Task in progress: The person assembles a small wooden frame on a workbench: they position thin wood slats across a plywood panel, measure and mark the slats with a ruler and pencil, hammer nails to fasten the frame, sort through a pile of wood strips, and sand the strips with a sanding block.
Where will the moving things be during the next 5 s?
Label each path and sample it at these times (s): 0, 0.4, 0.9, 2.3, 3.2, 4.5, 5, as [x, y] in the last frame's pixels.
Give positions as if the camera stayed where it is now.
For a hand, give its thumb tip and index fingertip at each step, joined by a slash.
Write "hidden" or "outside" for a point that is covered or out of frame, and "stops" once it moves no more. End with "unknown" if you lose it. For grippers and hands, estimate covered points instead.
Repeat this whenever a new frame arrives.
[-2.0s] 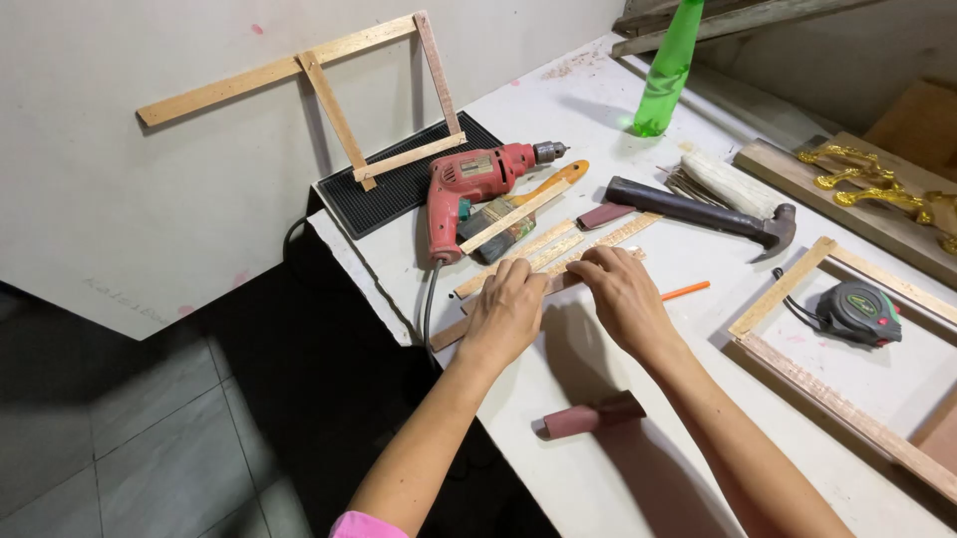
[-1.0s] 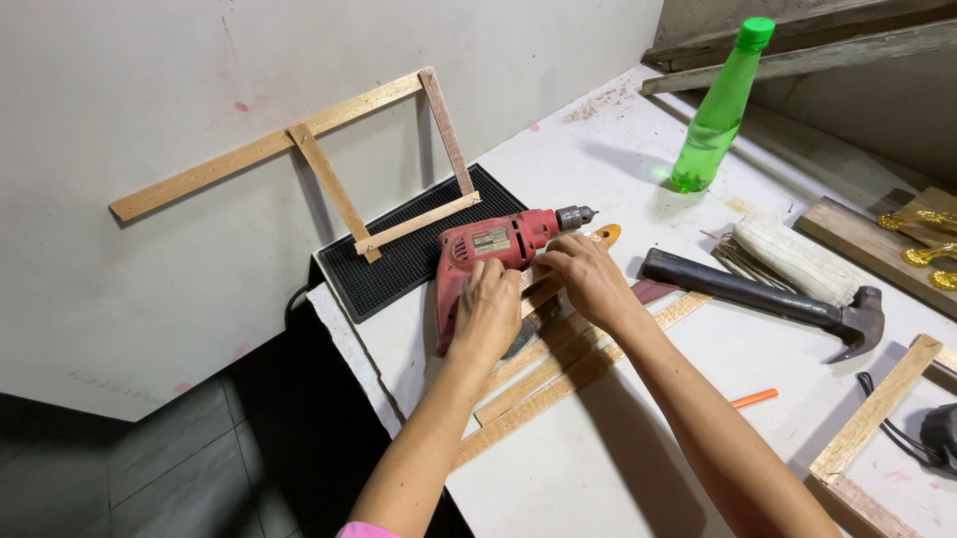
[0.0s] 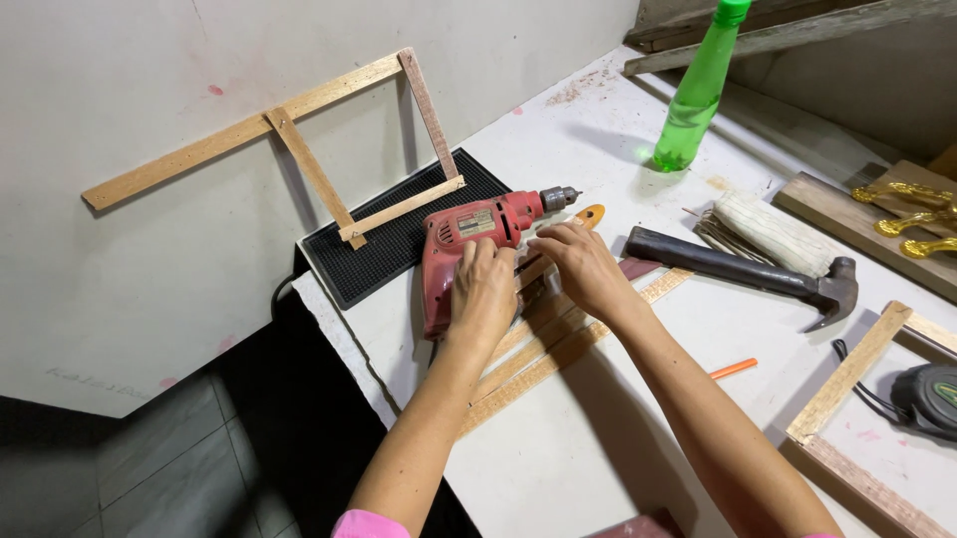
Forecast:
rectangular wooden frame with crossbar: [885, 426] [885, 426] [885, 426] [885, 426] outside outside outside
left hand: [498, 278]/[507, 262] [543, 314]/[546, 296] [627, 410]/[628, 386] outside outside outside outside
right hand: [560, 258]/[533, 241] [569, 312]/[554, 283] [644, 420]/[641, 376] outside outside outside outside

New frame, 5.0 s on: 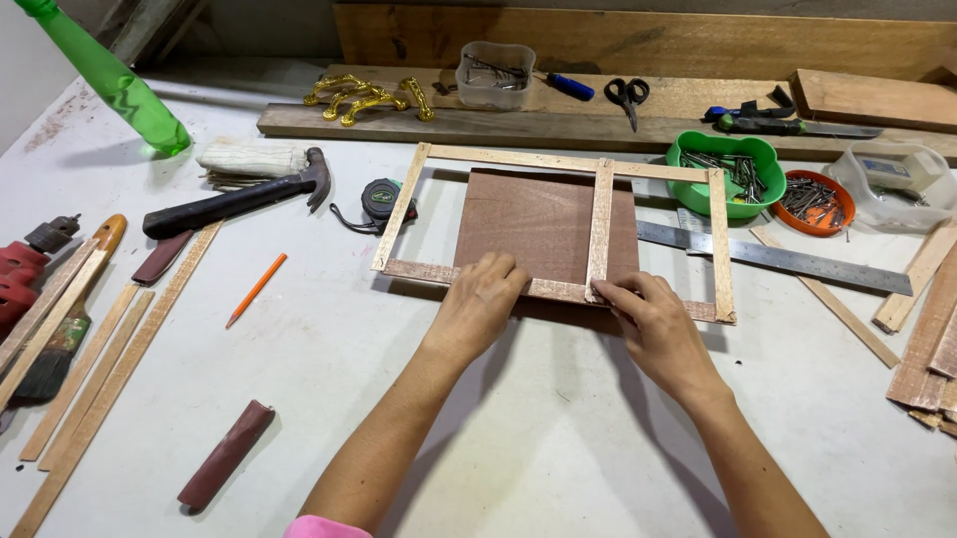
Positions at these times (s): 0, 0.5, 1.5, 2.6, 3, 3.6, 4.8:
rectangular wooden frame with crossbar: [556, 230] [555, 246] [548, 257] [552, 259] [547, 264] stops
steel ruler: [770, 257] [770, 257] [770, 257] [770, 257] [770, 257] [770, 257] [885, 261]
left hand: [499, 288]/[516, 284] [492, 303]/[514, 298] [488, 319]/[512, 316] [502, 325]/[519, 322] [577, 330]/[590, 324] [758, 285]/[772, 272] [852, 281]/[866, 258]
right hand: [611, 314]/[595, 286] [612, 336]/[593, 304] [610, 353]/[591, 322] [600, 356]/[585, 326] [651, 368]/[639, 333] [805, 296]/[806, 259] [905, 275]/[904, 256]

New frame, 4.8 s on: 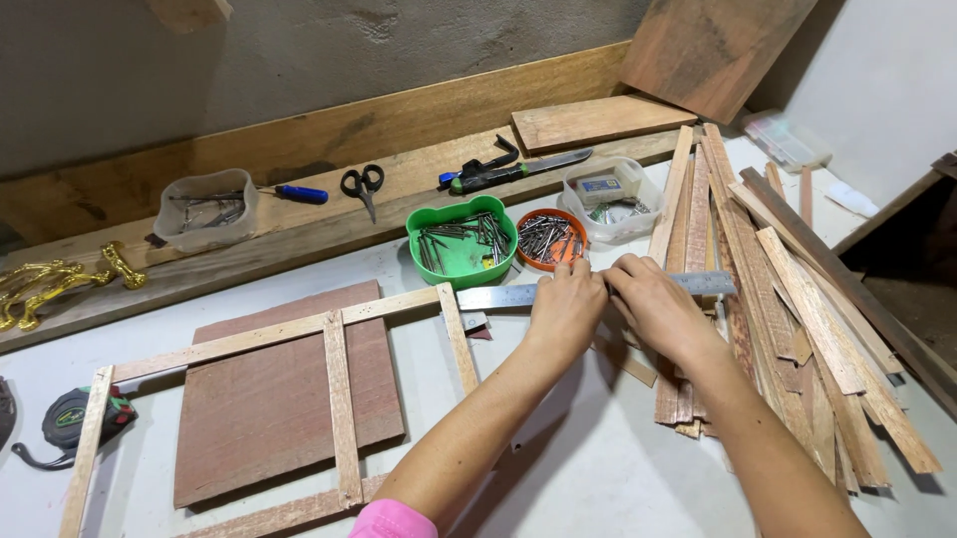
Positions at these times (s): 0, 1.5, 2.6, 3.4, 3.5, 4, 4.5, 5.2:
steel ruler: [595, 290] [307, 422] [222, 478] [212, 493] [212, 493] [212, 493] [212, 493] [227, 464]
orange pencil: outside outside outside outside outside outside [118, 509] [222, 450]
left hand: [585, 311]/[586, 287] [316, 427]/[319, 407] [221, 475]/[231, 452] outside outside outside [118, 529]/[112, 518] [224, 482]/[213, 455]
right hand: [612, 298]/[607, 281] [351, 419]/[331, 391] [256, 471]/[235, 441] outside outside outside [185, 530]/[156, 501] [281, 462]/[259, 443]

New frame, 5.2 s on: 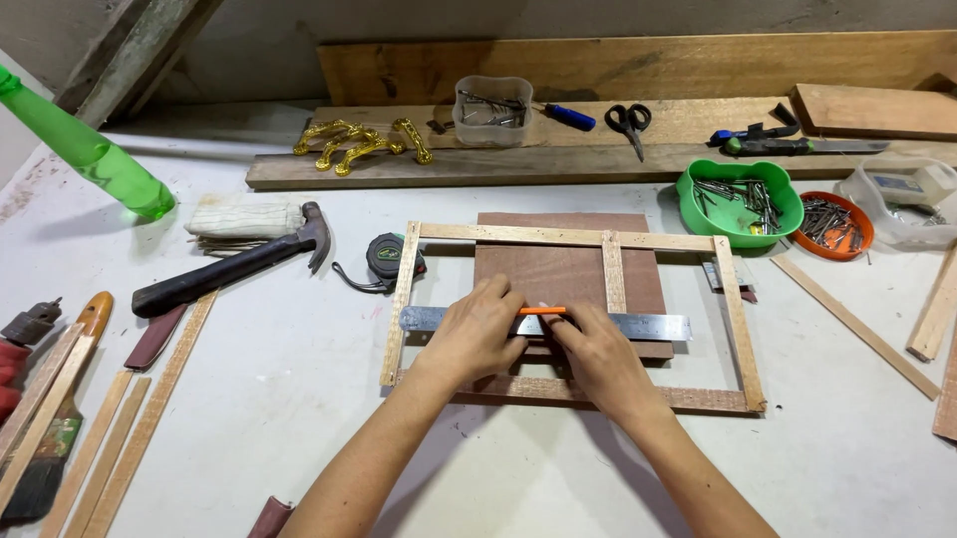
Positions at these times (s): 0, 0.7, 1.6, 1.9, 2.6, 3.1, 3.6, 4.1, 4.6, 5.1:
steel ruler: [544, 323] [508, 266] [488, 247] [484, 247] [488, 245] [490, 243] stops
orange pencil: [526, 311] [496, 258] [471, 240] [467, 239] [477, 249] [471, 242] [484, 250] [506, 280] [466, 216] [471, 215]
left hand: [518, 338]/[511, 313] [484, 283]/[491, 256] [463, 267]/[467, 245] [461, 267]/[464, 245] [464, 266]/[469, 253] [466, 260]/[465, 244] [478, 267]/[483, 256] [494, 295]/[502, 262] [483, 226]/[489, 234] [491, 231]/[490, 230]
right hand: [563, 339]/[551, 316] [538, 293]/[516, 266] [514, 278]/[498, 258] [512, 305]/[517, 262] [509, 307]/[512, 264] [509, 307]/[513, 263] [510, 308]/[515, 261] [510, 311]/[516, 261] [511, 306]/[519, 260] [503, 300]/[518, 258]

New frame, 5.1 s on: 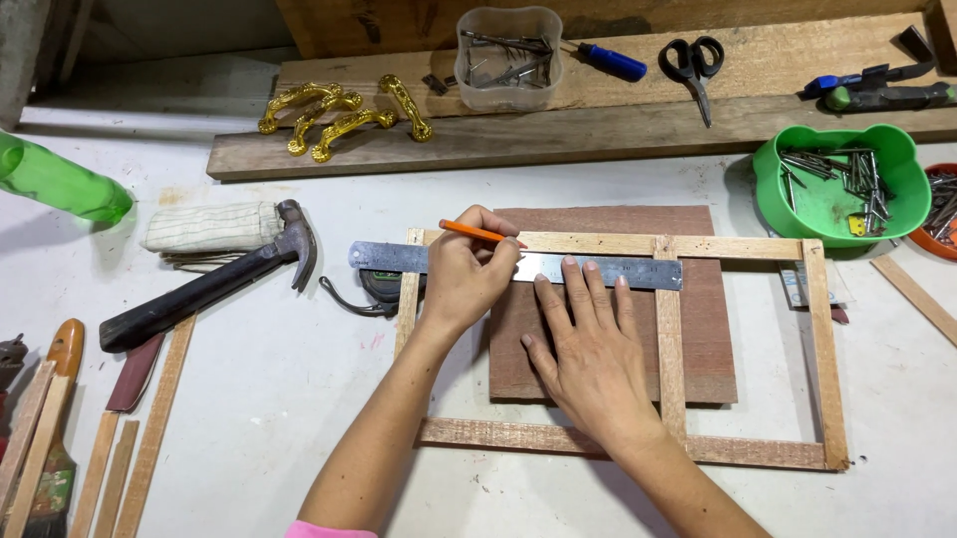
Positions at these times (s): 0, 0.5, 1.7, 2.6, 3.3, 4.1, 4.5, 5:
steel ruler: [516, 265] [514, 262] [512, 262] [511, 279] [572, 356] outside outside outside
orange pencil: [481, 233] [481, 229] [479, 228] [511, 318] [562, 375] [931, 463] outside outside
left hand: [509, 241]/[507, 239] [510, 237]/[503, 237] [508, 234]/[503, 235] [489, 286]/[507, 258] [525, 327]/[545, 314] [879, 398]/[918, 389] outside outside
right hand: [528, 334]/[544, 277] [517, 335]/[535, 271] [511, 330]/[536, 267] [585, 296]/[555, 251] [632, 343]/[586, 301] outside outside outside

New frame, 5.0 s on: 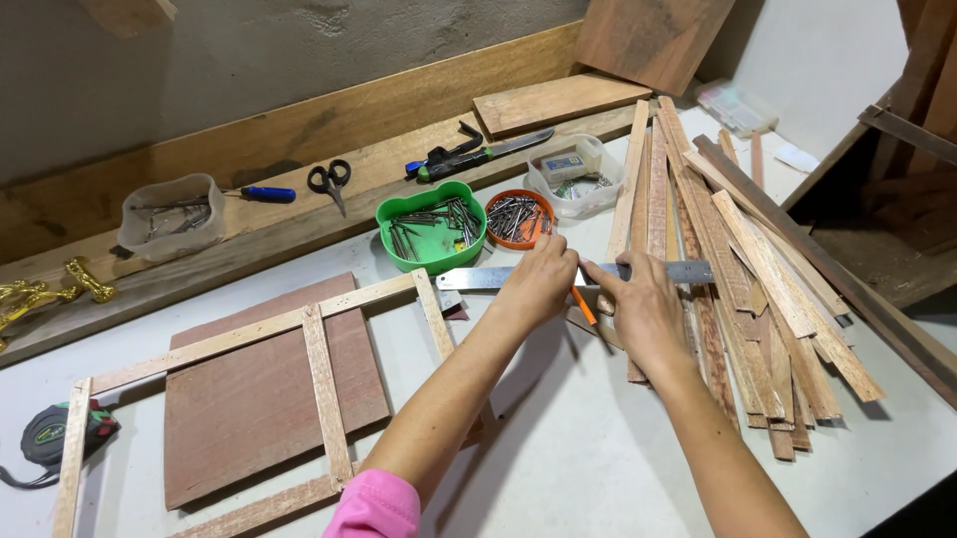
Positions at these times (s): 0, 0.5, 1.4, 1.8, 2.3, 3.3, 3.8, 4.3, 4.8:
steel ruler: [576, 275] [567, 284] [420, 363] hidden hidden hidden hidden hidden hidden
orange pencil: [579, 299] [567, 306] [160, 482] outside outside outside stops
left hand: [558, 283]/[565, 268] [541, 284]/[548, 273] [167, 487]/[163, 473] outside outside outside outside outside outside
right hand: [621, 296]/[584, 265] [608, 309]/[572, 269] [210, 488]/[169, 466] outside outside outside outside outside outside

